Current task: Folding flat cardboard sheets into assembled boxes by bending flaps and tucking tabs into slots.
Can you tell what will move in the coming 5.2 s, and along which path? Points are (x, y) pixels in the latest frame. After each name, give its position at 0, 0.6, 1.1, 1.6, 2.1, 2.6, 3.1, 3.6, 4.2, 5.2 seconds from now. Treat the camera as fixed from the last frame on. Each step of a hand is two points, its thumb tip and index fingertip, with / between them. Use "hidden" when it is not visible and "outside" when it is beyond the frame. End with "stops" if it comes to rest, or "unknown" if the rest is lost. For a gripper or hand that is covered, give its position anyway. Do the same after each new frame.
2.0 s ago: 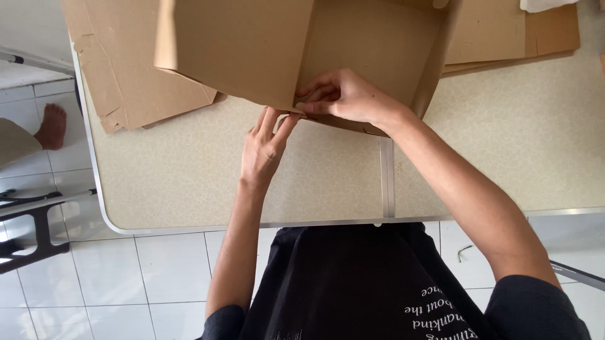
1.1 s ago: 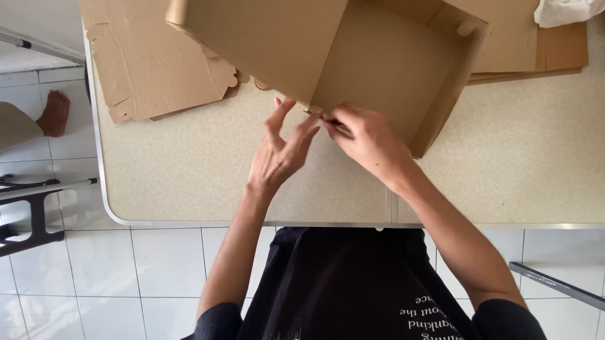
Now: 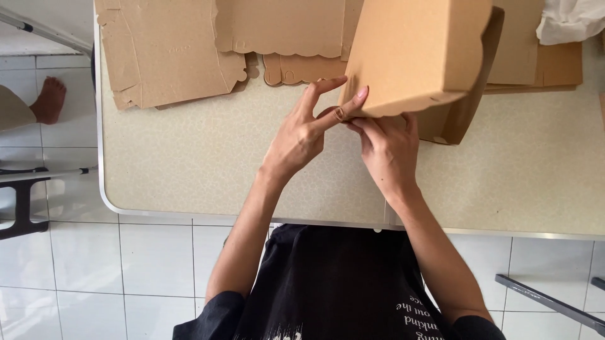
brown cardboard box with hinged lid: (421, 66) (437, 67) (429, 58) (425, 58) (428, 55) (382, 54) (334, 62) (351, 66) (339, 58) (341, 49)
left hand: (333, 107)/(362, 97) (367, 139)/(386, 104) (357, 108)/(355, 80) (356, 96)/(355, 74) (357, 100)/(350, 69) (348, 99)/(339, 91) (301, 126)/(295, 103) (301, 127)/(296, 109) (310, 99)/(309, 79) (327, 117)/(346, 112)
right hand: (350, 122)/(354, 122) (398, 156)/(441, 107) (432, 126)/(466, 77) (433, 120)/(466, 67) (431, 117)/(468, 65) (402, 145)/(485, 29) (376, 130)/(362, 120) (370, 126)/(363, 119) (362, 122)/(365, 127) (349, 112)/(338, 88)

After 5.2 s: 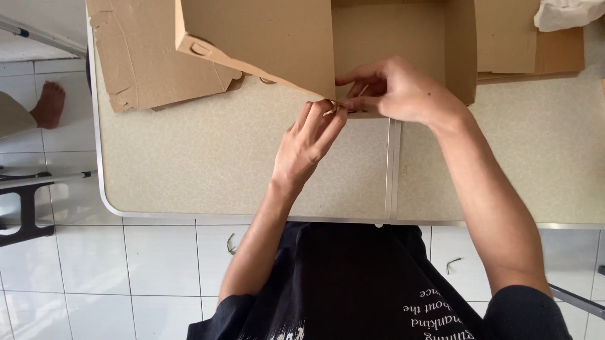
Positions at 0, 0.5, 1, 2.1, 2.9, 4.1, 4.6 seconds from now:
left hand: (321, 114)/(341, 108) (313, 109)/(339, 96) (316, 116)/(333, 99) (315, 121)/(331, 120) (308, 108)/(327, 110) (297, 112)/(316, 118) (296, 106)/(312, 112)
right hand: (344, 109)/(332, 85) (333, 98)/(324, 77) (354, 128)/(347, 111) (361, 119)/(357, 124) (354, 112)/(355, 117) (313, 103)/(319, 114) (319, 99)/(321, 104)

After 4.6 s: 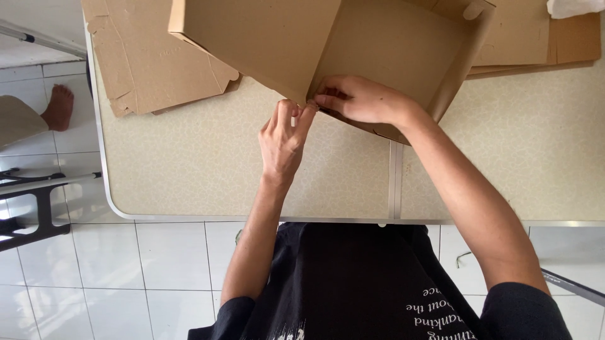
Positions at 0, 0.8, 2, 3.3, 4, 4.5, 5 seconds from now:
brown cardboard box with hinged lid: (331, 49) (323, 52) (305, 52) (301, 54) (301, 50) stops
right hand: (315, 99)/(318, 103) (336, 127)/(329, 127) (339, 122)/(336, 127) (327, 128)/(322, 127) (342, 103)/(330, 104) (323, 138)/(324, 115) (326, 124)/(324, 112)

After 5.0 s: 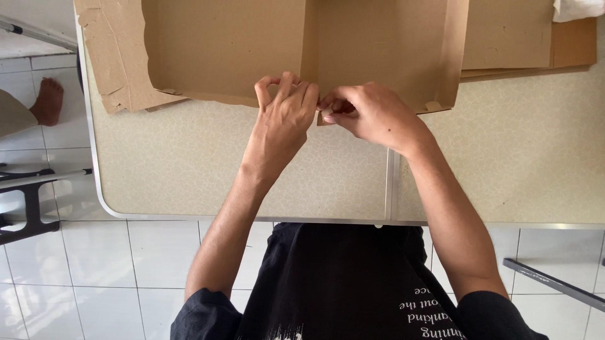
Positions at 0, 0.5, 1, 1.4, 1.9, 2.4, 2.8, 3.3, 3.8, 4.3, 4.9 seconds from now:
brown cardboard box with hinged lid: (308, 49) (311, 48) (314, 45) (320, 42) (323, 39) (323, 39) (320, 33) (320, 34) (318, 36) (316, 35) (320, 30)
left hand: (291, 108)/(308, 110) (300, 107)/(312, 107) (337, 99)/(324, 105) (335, 93)/(336, 99) (335, 92)/(339, 102) (352, 89)/(343, 107) (318, 83)/(336, 90) (344, 101)/(331, 108) (332, 90)/(329, 103) (342, 84)/(325, 89) (310, 71)/(334, 75)
right hand: (327, 124)/(325, 112) (338, 133)/(337, 104) (342, 113)/(340, 117) (349, 110)/(346, 112) (353, 103)/(354, 103) (350, 111)/(353, 102) (352, 109)/(356, 109) (354, 105)/(355, 112) (347, 111)/(356, 105) (349, 97)/(351, 97) (343, 97)/(351, 103)

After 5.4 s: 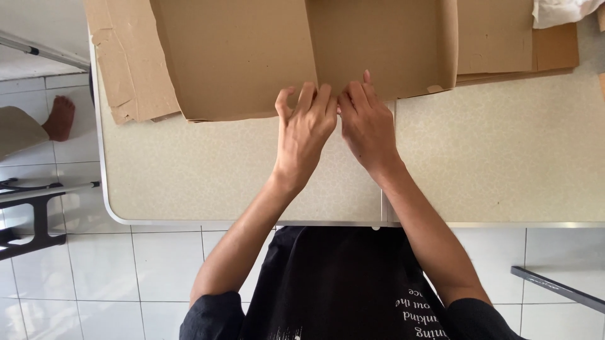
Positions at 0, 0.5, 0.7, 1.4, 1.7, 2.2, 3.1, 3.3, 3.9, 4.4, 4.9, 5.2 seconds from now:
brown cardboard box with hinged lid: (310, 49) (312, 45) (313, 46) (315, 42) (300, 45) (296, 45) (296, 45) (295, 48) (305, 47) (303, 49) (306, 61) (307, 63)
left hand: (310, 104)/(324, 115) (318, 104)/(334, 116) (311, 108)/(333, 116) (315, 105)/(331, 110) (290, 114)/(309, 116) (284, 115)/(306, 117) (286, 115)/(310, 122) (282, 118)/(306, 122) (256, 126)/(316, 115) (232, 99)/(254, 95) (248, 77)/(227, 89) (247, 87)/(246, 99)
right hand: (342, 99)/(344, 105) (351, 103)/(353, 103) (349, 97)/(353, 106) (358, 112)/(360, 96) (393, 115)/(402, 110) (391, 113)/(405, 108) (394, 113)/(405, 109) (385, 123)/(400, 116) (395, 152)/(385, 116) (367, 36)/(389, 40) (375, 43)/(395, 40) (363, 44)/(393, 53)

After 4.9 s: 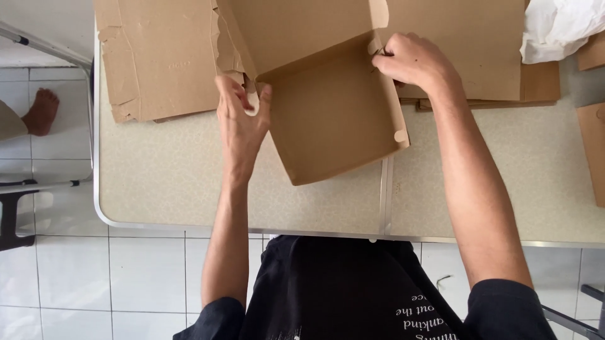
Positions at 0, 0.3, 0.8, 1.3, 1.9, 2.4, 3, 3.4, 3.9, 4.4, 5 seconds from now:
brown cardboard box with hinged lid: (321, 76) (319, 76) (324, 72) (325, 68) (325, 68) (324, 68) (331, 71) (345, 99) (340, 111) (335, 114) (331, 113)
left hand: (265, 86)/(243, 96) (259, 95)/(256, 106) (258, 77)/(255, 99) (259, 60)/(258, 76) (259, 65)/(251, 83) (256, 45)/(239, 47) (254, 42)/(250, 30) (254, 70)/(275, 62) (264, 116)/(247, 77) (286, 152)/(266, 124) (292, 105)/(253, 72)
right hand: (384, 63)/(404, 63) (372, 64)/(400, 74) (389, 53)/(407, 57) (387, 43)/(406, 68) (388, 37)/(406, 54) (376, 35)/(400, 50) (400, 33)/(409, 50) (390, 46)/(392, 40) (427, 65)/(415, 50) (385, 146)/(410, 100) (384, 97)/(428, 55)

